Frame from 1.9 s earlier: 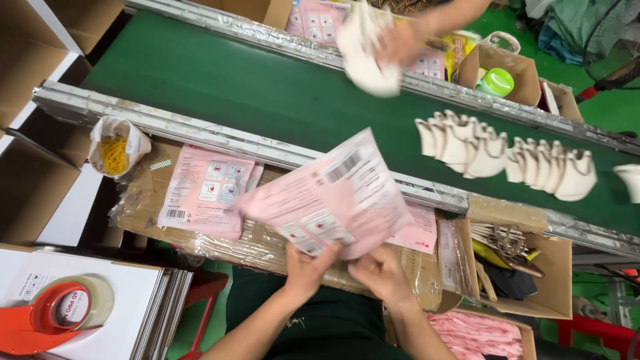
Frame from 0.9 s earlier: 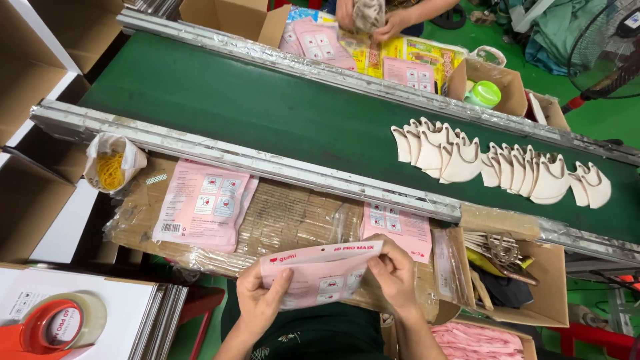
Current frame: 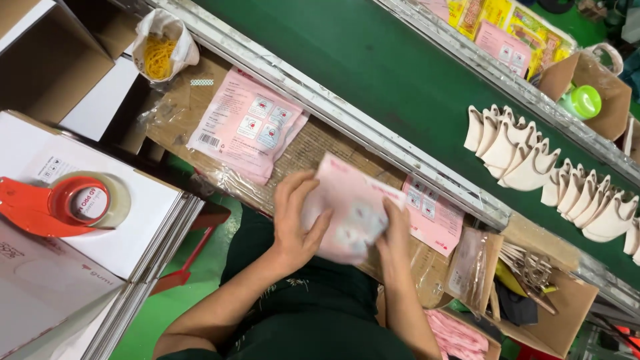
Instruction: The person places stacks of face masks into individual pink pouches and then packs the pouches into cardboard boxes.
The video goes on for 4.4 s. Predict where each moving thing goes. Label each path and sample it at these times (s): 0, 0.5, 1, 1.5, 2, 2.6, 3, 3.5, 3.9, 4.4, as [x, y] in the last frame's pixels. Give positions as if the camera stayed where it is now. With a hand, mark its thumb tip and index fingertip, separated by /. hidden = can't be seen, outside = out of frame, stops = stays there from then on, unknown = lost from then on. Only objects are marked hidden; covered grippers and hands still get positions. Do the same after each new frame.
pink mask pouch: [350, 210] [319, 174] [321, 165] stops
pink mask pouch: [434, 215] [434, 215] [434, 215] [434, 215] [434, 215] [434, 215] [434, 215] [442, 216] [454, 220] [434, 186]
stack of white face masks: [511, 147] [511, 147] [509, 141] [414, 205] [389, 239] [370, 233] [373, 235] [480, 330] [449, 272] [429, 265]
left hand: [330, 209]/[320, 183] [330, 220]/[339, 200] [347, 210]/[353, 182] [379, 236]/[402, 224] [356, 244]/[372, 211] [360, 235]/[366, 217] [356, 242]/[364, 228] [407, 230]/[413, 225] [421, 229]/[426, 226] [397, 260]/[400, 252]
right hand: [387, 199]/[385, 191] [486, 190]/[510, 180] [471, 149]/[512, 123] [426, 215]/[431, 194] [383, 258]/[412, 225] [369, 245]/[379, 232] [363, 250]/[384, 222] [448, 283]/[452, 280] [471, 271]/[475, 257] [431, 244]/[436, 234]

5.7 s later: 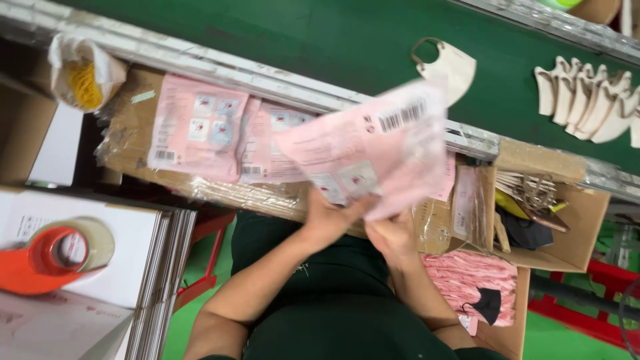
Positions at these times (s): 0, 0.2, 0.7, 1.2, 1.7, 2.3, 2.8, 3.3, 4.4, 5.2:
pink mask pouch: [368, 152] [405, 167] [363, 206] [378, 227] [363, 215] [311, 186] [298, 121] [322, 133] stops
stack of white face masks: [585, 100] [585, 100] [585, 100] [585, 100] [585, 100] [585, 100] [585, 100] [585, 100] [585, 100] [527, 35]
left hand: [373, 198]/[367, 177] [391, 211]/[389, 183] [347, 207]/[348, 204] [343, 212]/[334, 212] [327, 200]/[326, 203] [283, 165]/[280, 154] [312, 180]/[304, 161] [352, 195]/[353, 189] [333, 222]/[336, 215] [349, 234]/[347, 232]
right hand: [370, 212]/[371, 199] [400, 224]/[404, 170] [390, 208]/[391, 210] [424, 214]/[419, 213] [400, 219]/[395, 213] [334, 191]/[332, 174] [328, 132]/[341, 107] [355, 187]/[356, 162] [350, 194]/[352, 180] [489, 52]/[519, 12]

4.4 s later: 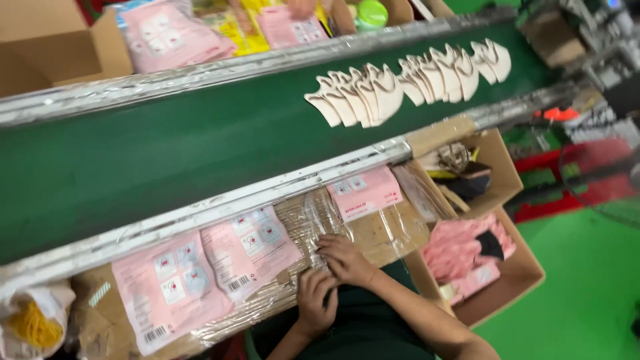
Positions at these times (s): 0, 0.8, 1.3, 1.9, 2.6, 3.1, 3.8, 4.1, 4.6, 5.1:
pink mask pouch: [365, 193] [365, 193] [365, 193] [365, 193] [365, 193] [374, 175] [398, 165] [377, 175] [334, 180] [341, 183]
stack of white face masks: [355, 96] [350, 68] [371, 141] [383, 219] [408, 250] [450, 227] [416, 187] [418, 207] [382, 225] hidden
left hand: [336, 291]/[333, 284] [354, 285]/[351, 285] [394, 222]/[401, 204] [383, 228]/[379, 208] [393, 241]/[390, 236] [377, 201]/[368, 192] [403, 180]/[401, 174] [418, 218]/[417, 214] [369, 222]/[350, 205] [382, 219]/[364, 201]
right hand: [330, 258]/[323, 246] [337, 93]/[334, 59] [387, 147]/[381, 123] [394, 222]/[389, 201] [406, 239]/[388, 211] [447, 212]/[441, 205] [420, 174]/[413, 165] [414, 181]/[410, 168] [388, 187]/[381, 170] [384, 216]/[371, 202]

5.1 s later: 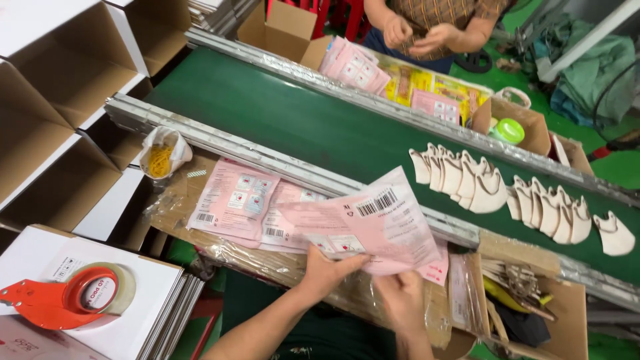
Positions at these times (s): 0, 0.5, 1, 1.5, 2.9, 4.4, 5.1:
pink mask pouch: [290, 218] [290, 218] [290, 218] [290, 218] [297, 214] hidden outside
pink mask pouch: [365, 224] [397, 267] [392, 274] [374, 286] [212, 216] outside outside
stack of filled pink pouches: [234, 200] [234, 200] [234, 200] [234, 200] [244, 198] outside hidden
white cardboard box: [35, 344] [35, 344] [35, 344] [35, 344] [35, 344] [35, 344] outside
left hand: [369, 262]/[367, 240] [379, 305]/[378, 273] [360, 266]/[363, 259] [350, 291]/[354, 287] [201, 223]/[194, 204] outside outside
right hand: [378, 279]/[377, 259] [407, 289]/[402, 286] [440, 278]/[437, 266] [417, 292]/[410, 278] [313, 219]/[316, 203] unknown

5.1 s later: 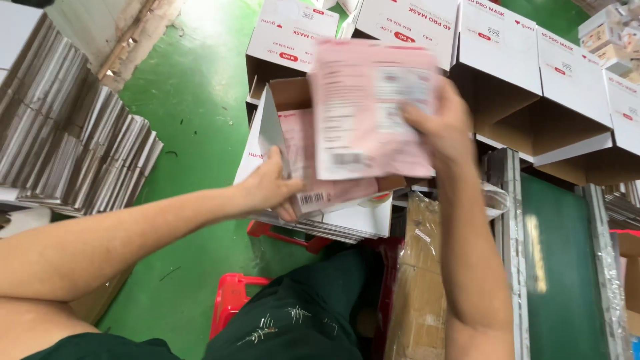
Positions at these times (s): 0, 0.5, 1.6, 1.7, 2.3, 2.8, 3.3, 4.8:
pink mask pouch: [375, 108] [376, 110] [296, 149] [298, 143] hidden hidden hidden hidden
white cardboard box: [315, 150] [313, 177] [308, 153] [307, 150] [315, 145] [310, 162] [305, 155] [293, 167]
orange tape dispenser: [378, 197] [378, 197] [378, 197] [378, 197] [378, 197] [378, 197] [378, 197] [335, 154]
left hand: [295, 181]/[280, 163] [306, 99]/[299, 95] [292, 154]/[310, 142] [287, 122]/[290, 114] [286, 169]/[298, 154] [293, 154]/[295, 139] [301, 122]/[309, 107] [299, 80]/[307, 107]
right hand: [403, 112]/[416, 81] [391, 116]/[388, 86] [293, 196]/[305, 164] [291, 193]/[302, 163] [376, 183]/[387, 160] [314, 201]/[325, 166] [352, 187]/[349, 165] [348, 178]/[346, 172]

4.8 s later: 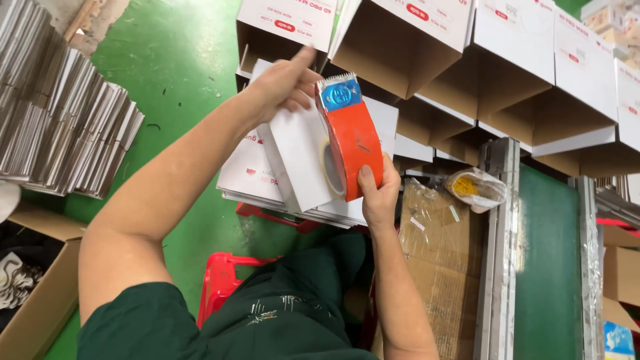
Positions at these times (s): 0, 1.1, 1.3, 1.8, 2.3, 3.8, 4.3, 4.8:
white cardboard box: [303, 152] [315, 154] [314, 149] [311, 139] [318, 146] outside hidden hidden
orange tape dispenser: [348, 138] [344, 153] [343, 149] [368, 207] [372, 253] [373, 198] stops
white cardboard box: [400, 42] [400, 42] [400, 42] [400, 42] [400, 42] [399, 23] [267, 12] [293, 60]
left hand: [310, 53]/[317, 84] [304, 82]/[303, 87] [297, 100]/[284, 71] [318, 81]/[289, 89] [355, 199]/[344, 147] [380, 19]/outside outside [275, 79]/[260, 70]
right hand: [364, 167]/[359, 158] [366, 143]/[356, 148] [356, 136]/[348, 142] [384, 215]/[378, 214] [373, 261]/[381, 264] [394, 314]/[405, 301] [372, 301]/[379, 288] [411, 305]/[421, 294]

